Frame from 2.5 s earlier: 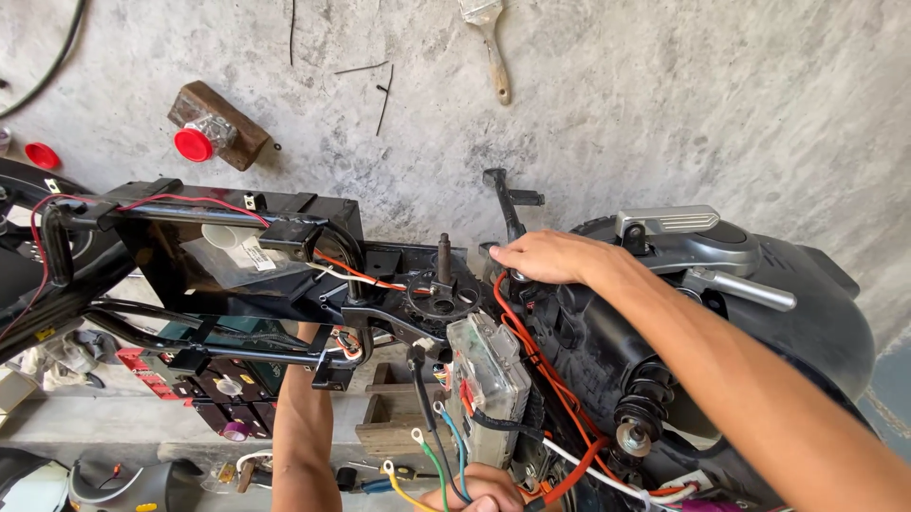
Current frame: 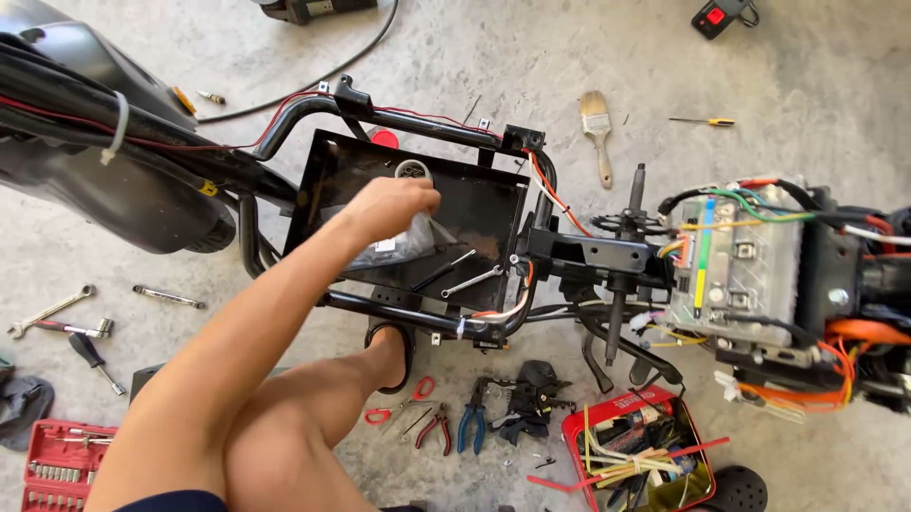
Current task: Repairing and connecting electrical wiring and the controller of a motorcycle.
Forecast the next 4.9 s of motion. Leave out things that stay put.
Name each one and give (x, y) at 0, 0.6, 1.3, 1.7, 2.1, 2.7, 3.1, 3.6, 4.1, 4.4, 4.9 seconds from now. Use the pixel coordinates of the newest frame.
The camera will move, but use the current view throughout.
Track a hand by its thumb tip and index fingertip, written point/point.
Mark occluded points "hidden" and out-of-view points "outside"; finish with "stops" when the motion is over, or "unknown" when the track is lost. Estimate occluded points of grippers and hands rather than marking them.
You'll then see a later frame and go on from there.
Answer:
clear plastic bag with white label: (384, 242) (529, 361) outside (513, 454) (514, 439) stops
black cable with yellow, green and blue wires: (769, 213) (769, 213) (769, 213) (769, 213) (769, 213) (769, 213) (763, 191) (743, 217) (748, 233) (736, 235) (686, 227)
left hand: (408, 212)/(425, 213) (461, 321)/(468, 312) (470, 392)/(497, 355) (393, 253)/(389, 236) (407, 249)/(417, 239) (548, 222)/(561, 208) (687, 282)/(694, 261) (683, 212)/(687, 204) (683, 209)/(685, 194) (694, 214)/(694, 204) (662, 210)/(660, 214)

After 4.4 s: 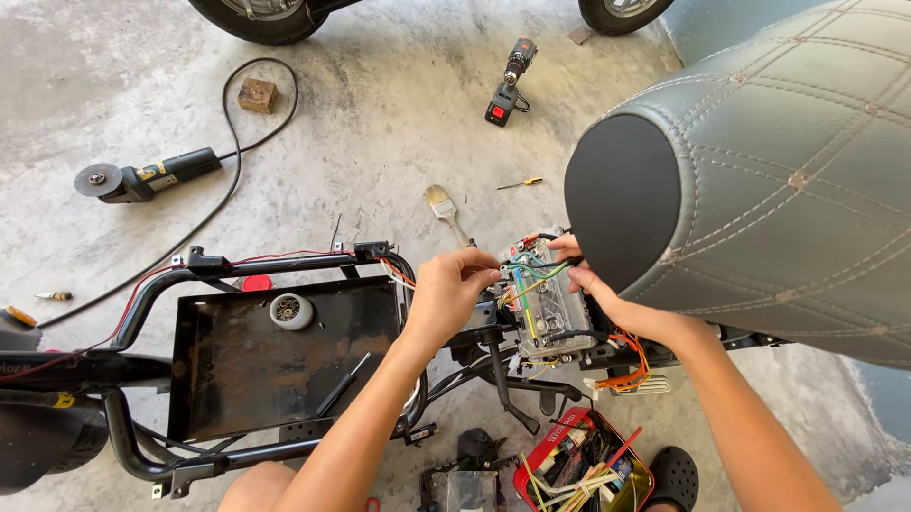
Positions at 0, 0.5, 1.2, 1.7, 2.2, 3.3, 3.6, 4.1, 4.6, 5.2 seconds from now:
black cable with yellow, green and blue wires: (541, 270) (518, 268) (517, 266) (511, 271) (517, 270) (509, 274) stops
left hand: (494, 273)/(494, 266) (482, 273)/(485, 274) (480, 273)/(483, 275) (479, 287)/(484, 287) (476, 283)/(487, 285) (476, 290)/(489, 283) (478, 290)/(491, 284) (480, 289)/(487, 288) (479, 287)/(488, 287) (474, 279)/(484, 279)
right hand: (574, 270)/(554, 246) (614, 321)/(616, 322) (584, 331)/(568, 336) (602, 325)/(591, 323) (596, 332)/(588, 320) (603, 348)/(597, 330) stops

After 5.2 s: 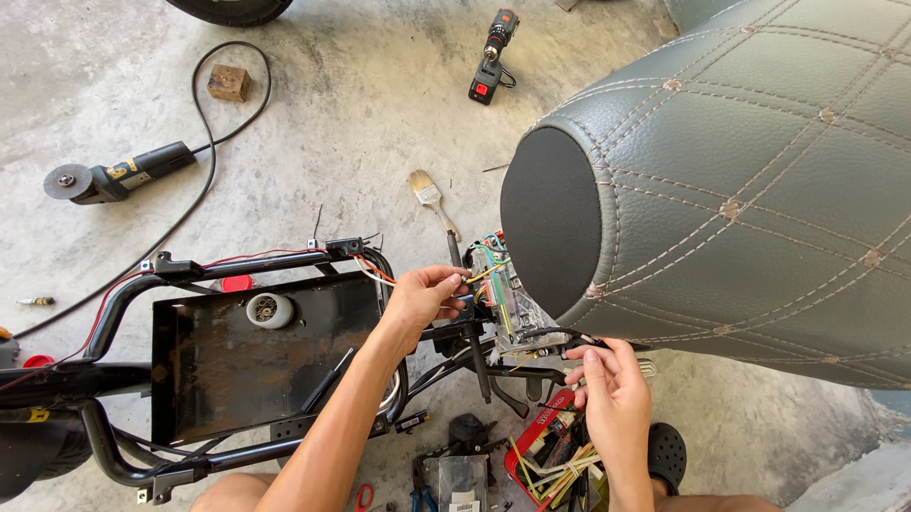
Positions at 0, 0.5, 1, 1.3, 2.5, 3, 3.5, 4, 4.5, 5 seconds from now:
black cable with yellow, green and blue wires: (490, 269) (491, 270) (515, 303) (520, 307) (528, 316) stops
left hand: (457, 278)/(469, 276) (463, 285)/(472, 281) (507, 319)/(510, 315) (514, 323)/(515, 318) (523, 318)/(517, 316) stops
right hand: (589, 353)/(586, 333) (589, 352)/(585, 337) (590, 334)/(584, 329) (569, 306)/(570, 308) (548, 300)/(555, 291) stops

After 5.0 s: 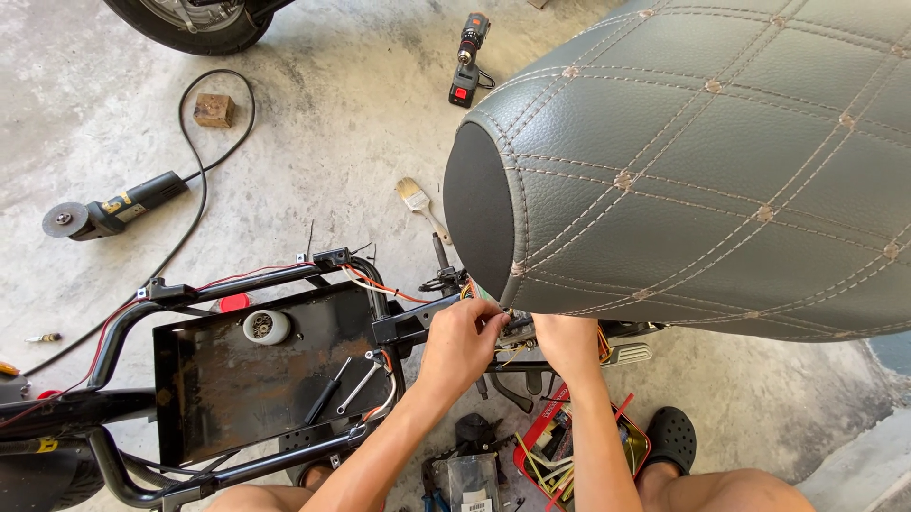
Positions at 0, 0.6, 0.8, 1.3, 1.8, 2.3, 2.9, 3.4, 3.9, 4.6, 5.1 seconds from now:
black cable with yellow, green and blue wires: (510, 313) (509, 313) (508, 311) (508, 315) (509, 316) (510, 318) (508, 312) (513, 274) (515, 265) (511, 264) (507, 270)
left hand: (504, 317)/(497, 313) (505, 320)/(502, 313) (501, 317)/(498, 313) (503, 320)/(499, 313) (501, 314)/(495, 311) (504, 317)/(499, 308) (441, 331)/(448, 305) (310, 342)/(310, 339) (311, 347)/(313, 350) (460, 329)/(460, 328) (469, 293)/(471, 284)
right hand: (529, 291)/(534, 285) (528, 289)/(534, 281) (528, 289)/(534, 282) (530, 289)/(533, 284) (532, 292)/(535, 285) (533, 292)/(535, 284) (521, 294)/(528, 282) (510, 278)/(516, 275) (531, 256)/(516, 268) (517, 266)/(519, 273) (523, 267)/(520, 271)

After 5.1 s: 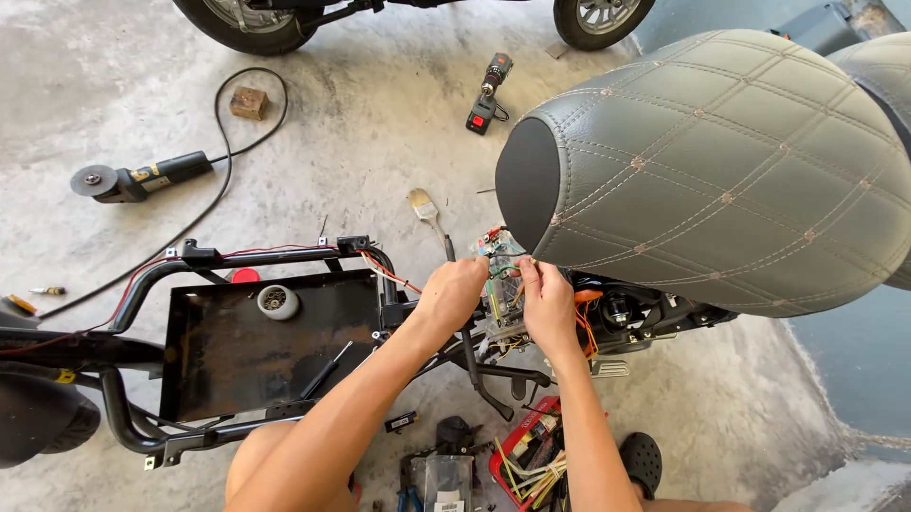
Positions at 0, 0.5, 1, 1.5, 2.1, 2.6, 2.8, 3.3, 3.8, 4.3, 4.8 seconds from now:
left hand: (471, 283)/(474, 275) (479, 279)/(483, 271) (480, 282)/(487, 272) (479, 278)/(483, 270) (493, 275)/(485, 274) (498, 273)/(495, 269) (499, 274)/(491, 273) (498, 274)/(497, 266) (497, 278)/(498, 266) (498, 273)/(489, 271) (497, 275)/(491, 271)

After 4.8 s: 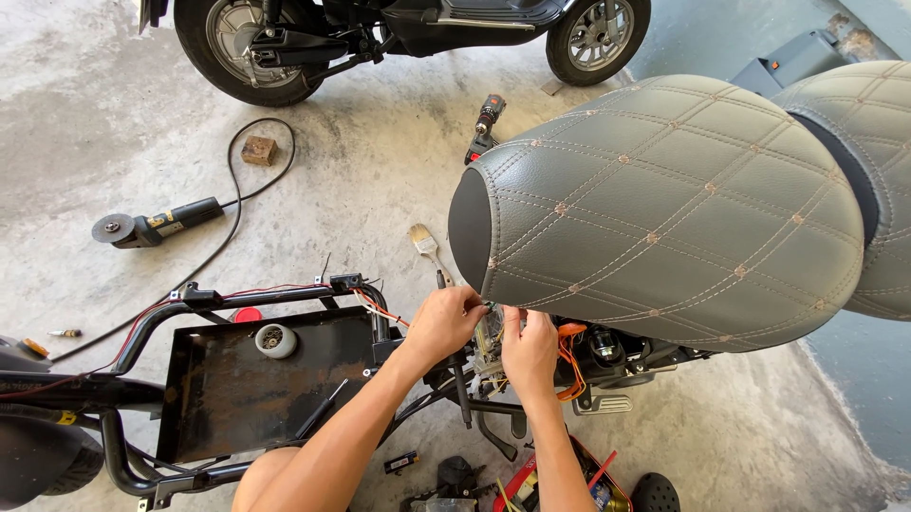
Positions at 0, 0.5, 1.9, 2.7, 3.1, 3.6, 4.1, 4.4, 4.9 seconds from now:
black cable with yellow, green and blue wires: (492, 306) (492, 310) (491, 312) (497, 296) (487, 302) (518, 308) (525, 314) stops
left hand: (484, 309)/(478, 304) (484, 312)/(482, 301) (485, 311)/(486, 302) (483, 315)/(481, 311) (460, 316)/(461, 307) (307, 364)/(309, 357) (232, 363)/(235, 358) (243, 351)/(248, 339) (251, 352)/(257, 349)

